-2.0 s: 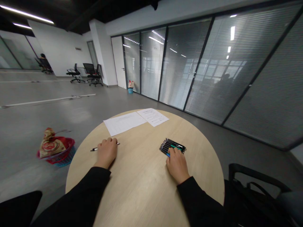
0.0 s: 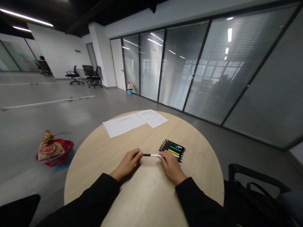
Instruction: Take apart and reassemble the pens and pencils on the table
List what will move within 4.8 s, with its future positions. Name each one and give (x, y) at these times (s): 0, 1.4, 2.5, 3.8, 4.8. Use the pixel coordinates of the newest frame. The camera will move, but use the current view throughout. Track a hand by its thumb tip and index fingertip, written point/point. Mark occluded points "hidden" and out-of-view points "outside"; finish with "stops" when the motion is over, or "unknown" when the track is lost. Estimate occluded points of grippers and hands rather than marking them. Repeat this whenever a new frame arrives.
white pen with black grip: (151, 155) (150, 156) (153, 153) (152, 154) (151, 163)
left hand: (144, 152)/(140, 160) (142, 150)/(138, 161) (138, 151)/(137, 151) (141, 152)/(141, 155) (140, 150)/(139, 154)

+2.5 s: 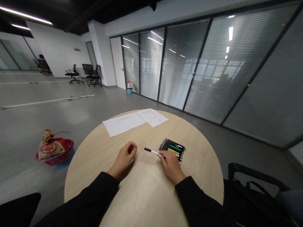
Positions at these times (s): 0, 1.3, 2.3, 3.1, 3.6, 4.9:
white pen with black grip: (153, 152) (152, 153) (150, 162) stops
thin ink refill: hidden (141, 151) (145, 150) (151, 156) (152, 156) (137, 144)
left hand: (137, 150)/(136, 150) (140, 150)/(140, 154) (140, 149)/(138, 152) (132, 149)/(132, 151) (127, 150)/(131, 149) (131, 146)/(133, 147)
right hand: (160, 155)/(158, 155) (159, 156)/(157, 156) (157, 158)/(157, 153) (159, 158)/(159, 162) (159, 159)/(159, 163) (154, 162)/(155, 163)

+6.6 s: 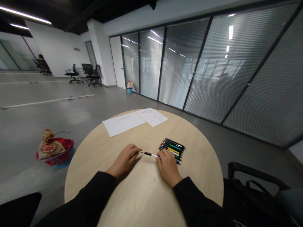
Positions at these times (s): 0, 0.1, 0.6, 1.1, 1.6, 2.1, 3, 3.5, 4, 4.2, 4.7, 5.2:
white pen with black grip: (152, 155) (153, 155) (160, 149) (157, 151) (154, 154) (153, 155) (154, 154) (153, 154) (153, 155) (153, 155) (151, 156) (158, 151)
thin ink refill: (142, 152) (143, 150) (157, 140) (153, 142) hidden hidden hidden hidden hidden hidden hidden hidden
left hand: (138, 153)/(142, 150) (138, 152)/(142, 144) (135, 153)/(138, 151) (136, 152)/(136, 153) (140, 151)/(139, 152) (141, 151)/(141, 151) (131, 150)/(133, 150) (134, 153)/(135, 157) (137, 153)/(139, 156) (137, 154)/(140, 156) (139, 156)/(143, 156) (136, 148)/(137, 147)

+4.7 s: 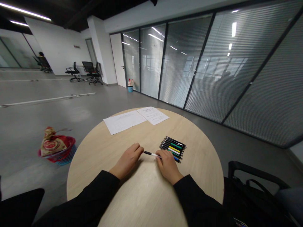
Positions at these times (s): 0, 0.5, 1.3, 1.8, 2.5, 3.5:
white pen with black grip: (152, 154) (159, 149) (154, 152) (153, 152) stops
small metal pen tip: hidden (138, 146) (143, 148) (143, 150) stops
left hand: (140, 153)/(144, 154) (137, 146)/(138, 145) (143, 147)/(142, 150) (144, 147)/(140, 154) (143, 146)/(140, 154) (145, 148)/(139, 156)

